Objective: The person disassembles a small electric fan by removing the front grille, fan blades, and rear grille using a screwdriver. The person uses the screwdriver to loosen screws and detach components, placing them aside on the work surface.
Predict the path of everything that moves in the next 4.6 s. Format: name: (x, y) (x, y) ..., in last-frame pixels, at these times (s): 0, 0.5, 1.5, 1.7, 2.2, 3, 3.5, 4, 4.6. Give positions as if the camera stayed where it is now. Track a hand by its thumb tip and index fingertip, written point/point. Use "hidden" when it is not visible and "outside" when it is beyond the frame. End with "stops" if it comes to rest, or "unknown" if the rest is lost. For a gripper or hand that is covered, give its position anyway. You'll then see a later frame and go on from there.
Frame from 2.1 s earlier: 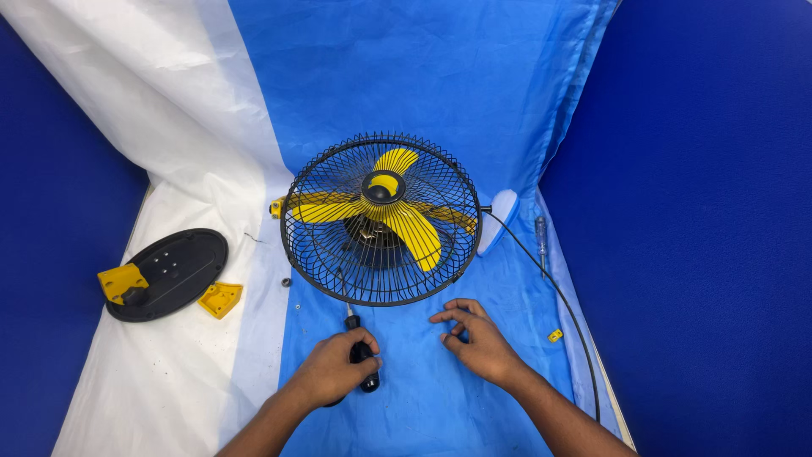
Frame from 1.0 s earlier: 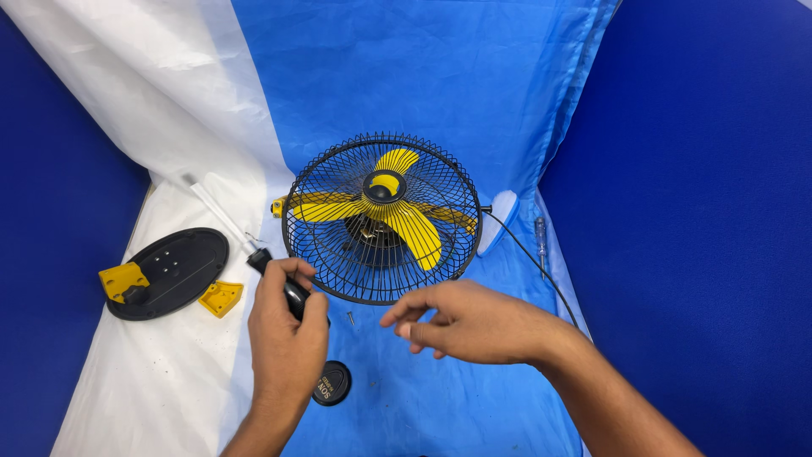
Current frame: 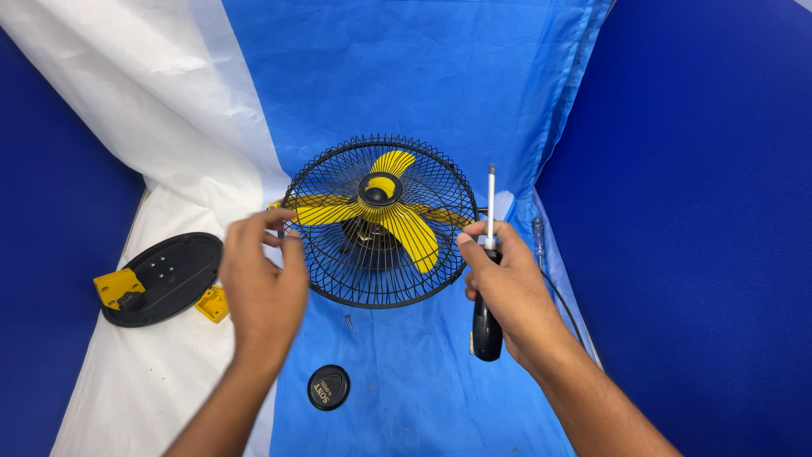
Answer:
black-handled screwdriver: (488, 264) (484, 293) (517, 301) (527, 303) (482, 243) (471, 260) (411, 217) (453, 237) (425, 241)
black fan with yellow blades: (378, 222) (379, 222) (426, 224) (435, 224) (439, 234) (452, 246) (397, 217) (424, 217) (421, 198)
curved yellow bracket: (425, 212) (425, 211) (368, 198) (361, 177) (373, 174) (403, 154) (303, 184) (347, 155) (346, 135)
left hand: (296, 236)/(291, 219) (278, 215)/(293, 213) (341, 225)/(335, 190) (358, 211)/(350, 175) (372, 206)/(370, 181) (410, 187)/(422, 206) (328, 171)/(350, 178) (356, 173)/(396, 189) (341, 146)/(365, 136)
right hand: (460, 240)/(462, 238) (451, 253)/(474, 250) (513, 262)/(498, 267) (515, 268)/(520, 258) (468, 241)/(473, 197) (461, 254)/(461, 220) (403, 224)/(399, 179) (446, 251)/(448, 218) (430, 261)/(429, 234)

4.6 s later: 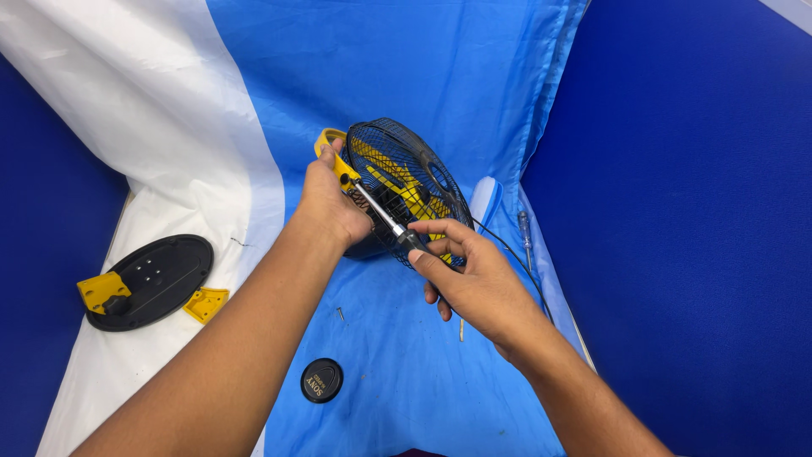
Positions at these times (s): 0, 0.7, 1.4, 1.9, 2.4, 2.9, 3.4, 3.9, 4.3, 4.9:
black-handled screwdriver: (406, 237) (414, 234) (413, 235) (417, 229) (418, 245) (414, 243) (421, 242) (412, 243) (410, 256) (408, 259)
left hand: (323, 147)/(347, 137) (318, 148)/(346, 132) (316, 149)/(345, 134) (318, 149)/(347, 137) (325, 140)/(362, 142) (333, 143)/(370, 147) stops
right hand: (410, 256)/(409, 231) (423, 252)/(421, 227) (424, 251)/(418, 230) (425, 251)/(427, 227) (447, 249)/(410, 257) (421, 261)/(415, 275) (466, 243)/(419, 256) (425, 267)/(432, 248) (442, 262)/(395, 280) (447, 262)/(404, 285)

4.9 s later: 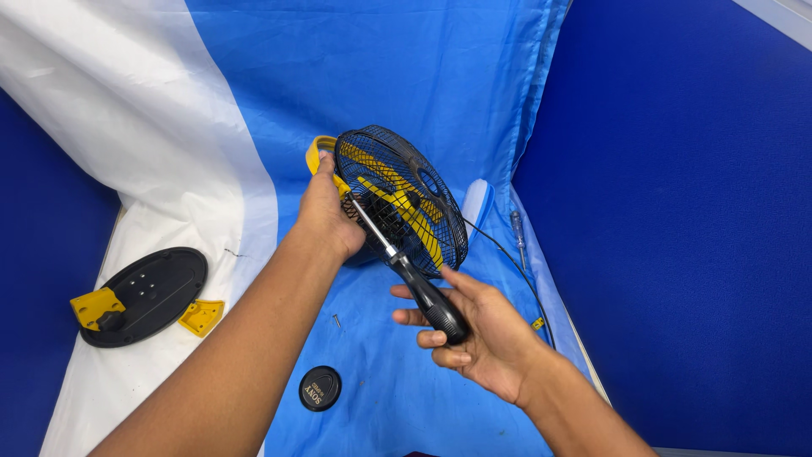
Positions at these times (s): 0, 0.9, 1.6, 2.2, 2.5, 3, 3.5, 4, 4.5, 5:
black-handled screwdriver: (403, 267) (408, 260) (402, 266) (400, 276) (401, 278) (400, 276) (407, 270) (411, 270) (418, 272) (429, 287)
left hand: (325, 152)/(364, 155) (323, 151)/(361, 155) (329, 181)/(330, 182) (350, 192)/(341, 208) (353, 200)/(340, 211) (346, 202)/(332, 206) (352, 196)/(348, 213) (348, 204)/(341, 224) (350, 203)/(347, 223) (364, 218)/(354, 231)
right hand: (442, 268)/(400, 292) (418, 286)/(412, 266) (436, 277)/(414, 290) (424, 288)/(402, 291) (405, 306)/(410, 281) (419, 297)/(408, 288) (417, 296)/(415, 269) (422, 300)/(422, 274) (432, 288)/(426, 278) (453, 281)/(432, 296)

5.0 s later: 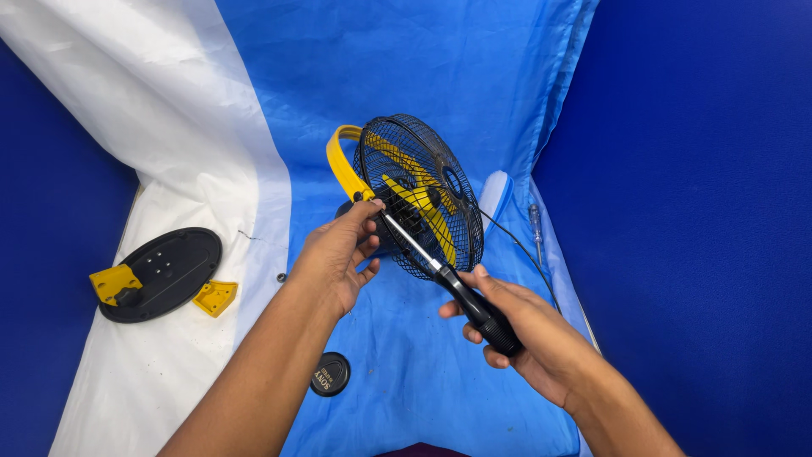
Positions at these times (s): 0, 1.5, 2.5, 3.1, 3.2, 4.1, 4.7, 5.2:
black-handled screwdriver: (447, 277) (462, 309) (458, 311) (451, 284) (447, 274) (448, 245) (448, 245) (454, 248)
black fan with yellow blades: (414, 197) (419, 207) (416, 227) (418, 212) (417, 208) (420, 193) stops
curved yellow bracket: (336, 136) (337, 151) (322, 208) (337, 151) (337, 144) (338, 135) (339, 134) (343, 129)
small dark screw: hidden (386, 234) (271, 197) (263, 203) stops
left hand: (381, 203)/(370, 217) (388, 238)/(399, 248) (293, 196)/(291, 203) (361, 211)/(358, 202) (362, 198)/(355, 189) (365, 158)/(365, 164) (365, 157)/(366, 166) (367, 164)/(366, 170)
right hand: (473, 272)/(449, 285) (462, 332)/(457, 303) (463, 333)/(452, 305) (461, 300)/(450, 276) (463, 287)/(454, 271) (463, 256)/(457, 245) (466, 254)/(458, 247) (484, 249)/(468, 256)

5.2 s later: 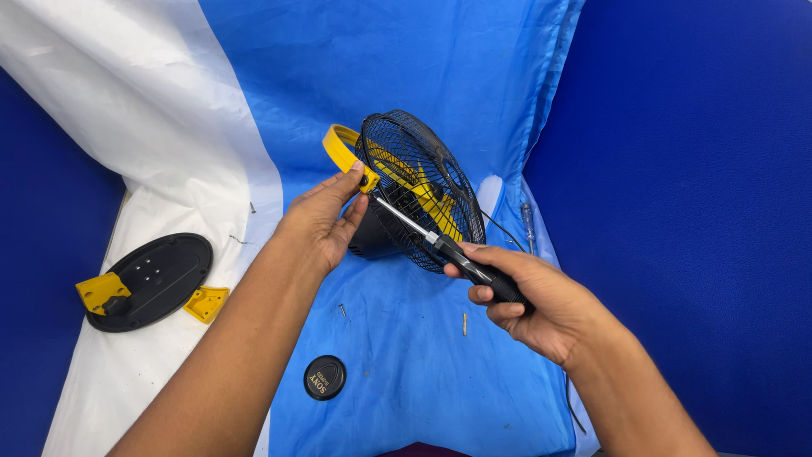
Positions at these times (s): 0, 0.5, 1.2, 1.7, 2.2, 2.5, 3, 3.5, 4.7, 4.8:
black-handled screwdriver: (445, 248) (439, 255) (438, 260) (436, 263) (437, 256) (436, 253) (435, 257) (439, 255) (434, 264) (436, 265)
left hand: (358, 166)/(357, 172) (360, 167)/(361, 176) (365, 174)/(364, 178) (364, 168)/(361, 174) (360, 169)/(356, 172) (365, 175)/(365, 173) (365, 174)/(363, 173) (375, 192)/(361, 178) (370, 191)/(365, 181) (368, 187)/(368, 184)
right hand: (474, 248)/(459, 256) (466, 284)/(447, 260) (441, 292)/(446, 263) (470, 273)/(429, 288) (479, 264)/(444, 280) (461, 273)/(452, 264) (458, 275)/(444, 270) (455, 285)/(447, 260) (474, 261)/(444, 278) (468, 273)/(445, 278)

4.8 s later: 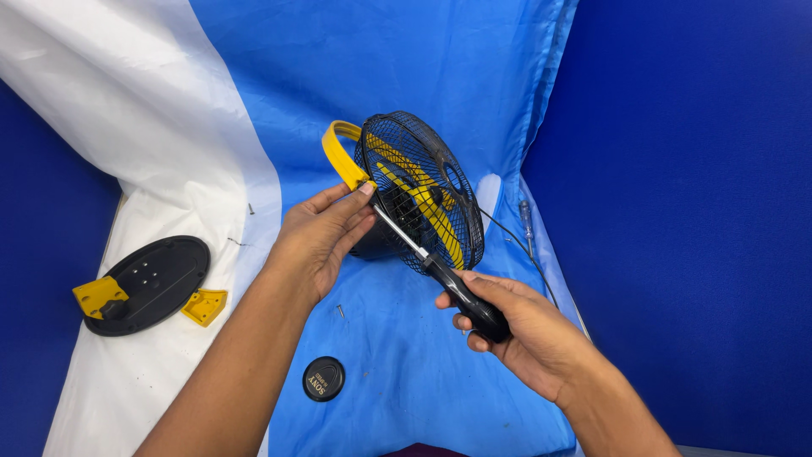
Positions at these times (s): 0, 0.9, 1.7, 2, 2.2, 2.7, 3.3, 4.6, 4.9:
black-handled screwdriver: (435, 268) (424, 275) (430, 293) (437, 302) (442, 302) (456, 309) (495, 300) (473, 297) (478, 294)
black fan with yellow blades: (415, 194) (415, 196) (418, 197) (418, 202) (420, 203) (422, 209) (423, 219) (420, 225) (420, 225)
curved yellow bracket: (332, 129) (332, 130) (338, 133) (337, 135) (331, 145) (323, 169) (324, 190) (343, 213) (315, 188)
small yellow clamp piece: hidden hidden (380, 204) (384, 214) (386, 218) (390, 236) (393, 261) (239, 258) (239, 258)
left hand: (365, 189)/(365, 185) (354, 185)/(357, 184) (364, 195)/(367, 192) (370, 205)/(374, 198) (371, 209)/(373, 203) (372, 227)/(378, 222) (378, 246)/(381, 237) (341, 287)/(329, 286) (311, 258)/(299, 259)
right hand: (467, 275)/(444, 280) (455, 289)/(430, 280) (446, 309)/(433, 289) (444, 320)/(437, 297) (454, 324)/(441, 298) (471, 327)/(453, 303) (498, 309)/(487, 309) (474, 306)/(465, 300) (482, 303)/(472, 294)

